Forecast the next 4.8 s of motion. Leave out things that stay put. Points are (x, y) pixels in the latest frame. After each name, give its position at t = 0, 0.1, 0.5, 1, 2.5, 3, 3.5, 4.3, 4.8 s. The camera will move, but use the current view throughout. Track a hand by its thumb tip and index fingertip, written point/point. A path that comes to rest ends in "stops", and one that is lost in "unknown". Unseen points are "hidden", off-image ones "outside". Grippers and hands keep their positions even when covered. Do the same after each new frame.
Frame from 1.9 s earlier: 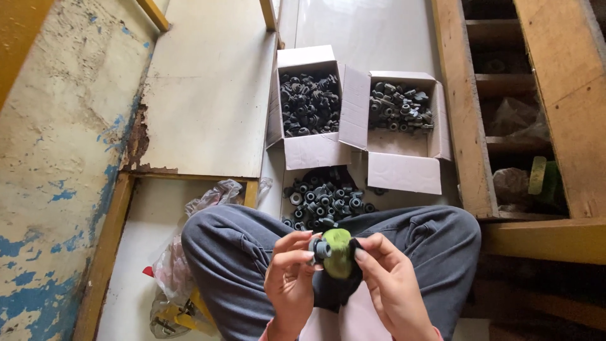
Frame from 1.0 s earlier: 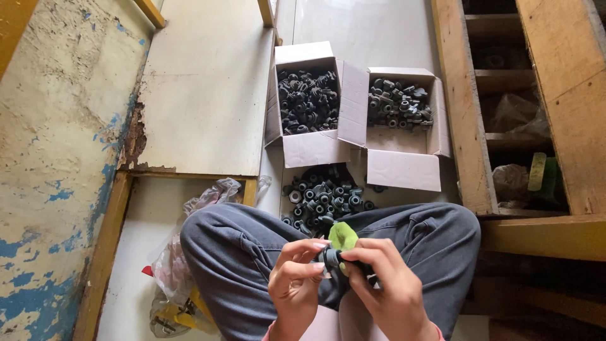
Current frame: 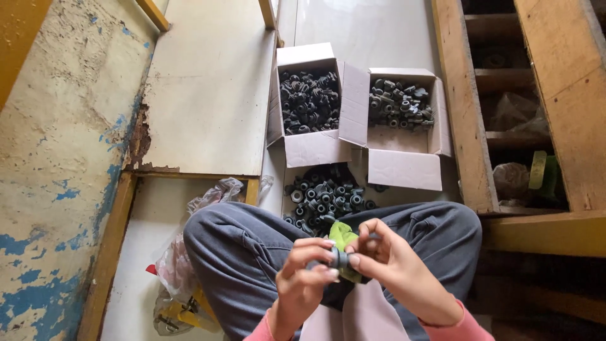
green cleaning cloth: (345, 242) (347, 242) (352, 238) (344, 231) hidden hidden (350, 223) (367, 201) (355, 200)
gray flanged bushing: hidden hidden hidden hidden hidden hidden (384, 122) (361, 193) (354, 215)
left hand: (323, 268)/(333, 277) (325, 263)/(317, 268) (328, 256)/(327, 240) (338, 257)/(329, 244) (382, 128)/(381, 120) (372, 117)/(375, 109) (374, 127)/(370, 127) (354, 209)/(347, 218) (350, 227)/(343, 233)
right hand: (350, 257)/(362, 245) (355, 262)/(368, 246) (369, 253)/(373, 233) (355, 251)/(352, 244) unknown

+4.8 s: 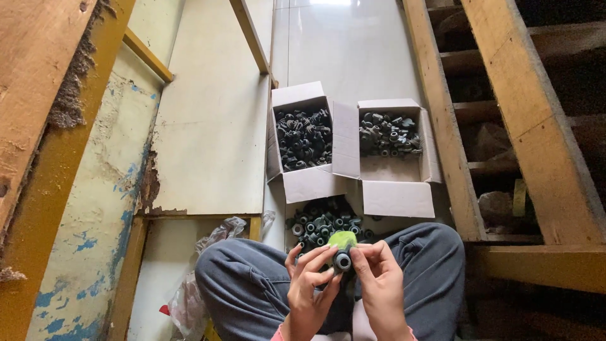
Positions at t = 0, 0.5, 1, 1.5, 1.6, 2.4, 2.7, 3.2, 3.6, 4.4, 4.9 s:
green cleaning cloth: (344, 242) (338, 241) (347, 241) (350, 245) (340, 247) (345, 245) (335, 245) (345, 250) (357, 249) (331, 245) (338, 245)
gray flanged bushing: (342, 260) (342, 263) (341, 255) (338, 268) (335, 271) (337, 268) (338, 265) (325, 259) (330, 260) (332, 266) (331, 265)
left hand: (337, 275)/(330, 281) (336, 274)/(327, 282) (332, 268)/(326, 275) (322, 265)/(326, 264) (318, 261)/(324, 265) (341, 278)/(334, 258) (345, 276)/(337, 258) (321, 266)/(315, 249) (337, 272)/(321, 249) (341, 276)/(333, 259) (337, 272)/(330, 253)
right hand: (355, 254)/(358, 260) (359, 259)/(361, 267) (354, 267)/(358, 264) (350, 273)/(358, 271) (348, 274)/(354, 271) (349, 272)/(354, 272) (345, 261)/(348, 259) (364, 265)/(362, 257) (370, 269)/(379, 258) (349, 272)/(338, 259) (347, 266)/(341, 258)

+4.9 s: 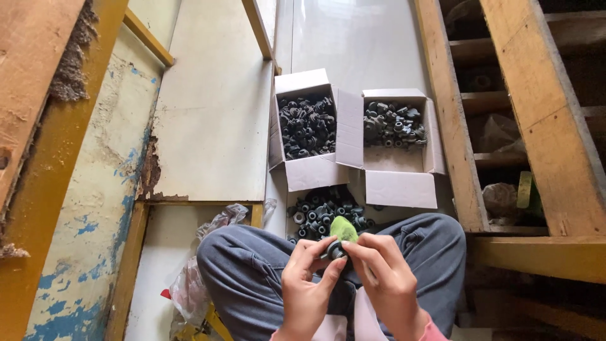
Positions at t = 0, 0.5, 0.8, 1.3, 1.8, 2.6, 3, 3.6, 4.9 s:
green cleaning cloth: (344, 231) (342, 233) (344, 231) (348, 232) (355, 231) (328, 236) (329, 232) (325, 228) (344, 241)
gray flanged bushing: (336, 251) (338, 256) (345, 253) (354, 257) (346, 250) (335, 258) (338, 255) (332, 248) (333, 252)
left hand: (341, 259)/(335, 239) (340, 262)/(335, 241) (344, 264)/(338, 245) (353, 271)/(348, 244) (346, 265)/(342, 239) (337, 268)/(314, 251) (342, 265)/(320, 249) (336, 255)/(323, 237) (332, 265)/(323, 239)
right hand: (352, 252)/(347, 244) (355, 255)/(352, 250) (364, 255)/(366, 251) (370, 246)/(373, 244) (368, 252)/(372, 248) (350, 261)/(352, 253) (353, 256)/(357, 252) (341, 254)/(333, 232) (361, 253)/(359, 243)

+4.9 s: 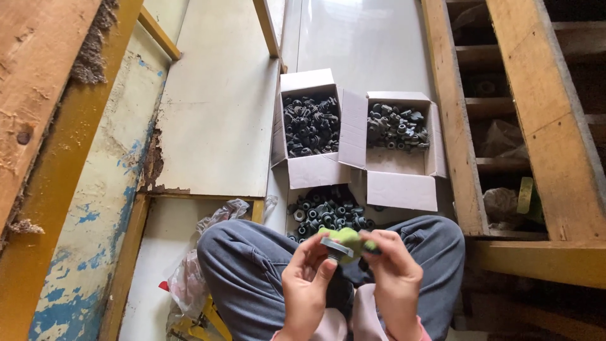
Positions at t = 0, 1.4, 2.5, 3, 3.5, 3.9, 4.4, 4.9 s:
green cleaning cloth: (347, 239) (337, 238) (344, 257) (334, 237) (337, 237) (356, 254) (341, 232) (348, 240)
gray flanged bushing: (336, 249) (338, 259) (332, 248) (338, 251) (331, 252) (330, 258) (343, 253) (337, 263)
left hand: (335, 262)/(327, 236) (337, 259)/(335, 255) (326, 258)/(322, 249) (333, 259)/(327, 250) (324, 257)/(323, 251) (326, 260)/(333, 250) (344, 263)/(343, 246) (334, 266)/(332, 250)
right hand: (364, 251)/(362, 241) (349, 254)/(346, 246) (358, 253)/(357, 252) (354, 261)/(357, 260) (346, 263)/(350, 258) (372, 266)/(377, 261) (352, 266)/(358, 264) (353, 256)/(355, 253)

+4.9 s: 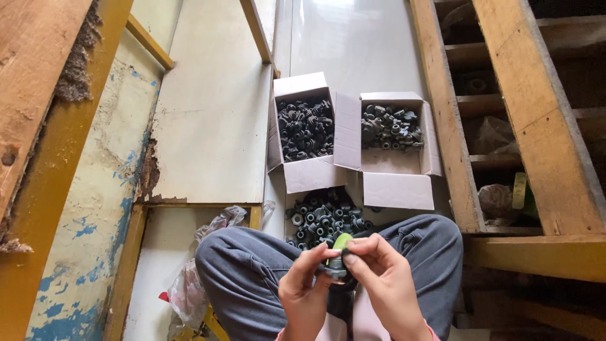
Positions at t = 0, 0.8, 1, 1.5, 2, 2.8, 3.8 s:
green cleaning cloth: (343, 243) (331, 236) (328, 237) (328, 246) (340, 251) (326, 256) (325, 244)
gray flanged bushing: (333, 267) (330, 256) (329, 263) (338, 280) (336, 285) (343, 284) (342, 268)
left hand: (330, 270)/(327, 254) (329, 270)/(327, 250) (331, 273)/(324, 250) (337, 288)/(335, 270) (322, 292)/(329, 276) (330, 284)/(341, 278) (329, 274)/(335, 252)
right hand: (348, 259)/(351, 255) (341, 270)/(346, 267) (341, 273)/(347, 271) (342, 263)/(348, 262) (362, 254)/(364, 249) (344, 264)/(347, 274) (354, 261)/(351, 260)

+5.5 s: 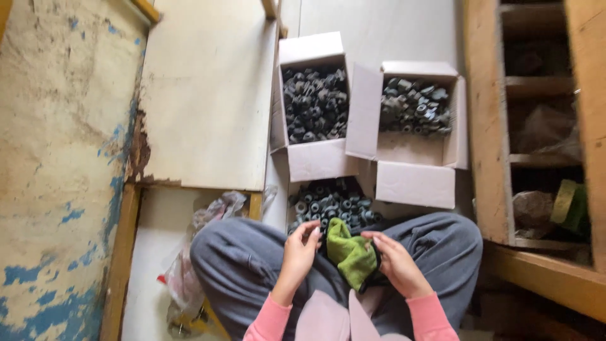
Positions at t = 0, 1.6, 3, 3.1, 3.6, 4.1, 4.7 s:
green cleaning cloth: (351, 254) (344, 237) (357, 254) (355, 250) (359, 260) (359, 273) (349, 253)
gray flanged bushing: hidden (384, 139) (351, 258) (354, 266) (354, 273) (361, 287) (363, 272)
left hand: (316, 230)/(320, 222) (385, 144)/(378, 141) (356, 276)/(344, 263) (361, 282)/(350, 269) (358, 283)/(344, 270) (367, 292)/(354, 276) (371, 300)/(354, 277)
right hand: (373, 239)/(361, 234) (367, 247)/(357, 243) (365, 250)/(372, 252) (369, 250)/(374, 252) (373, 274)/(367, 270) (380, 291)/(372, 290) (378, 270)/(381, 269)

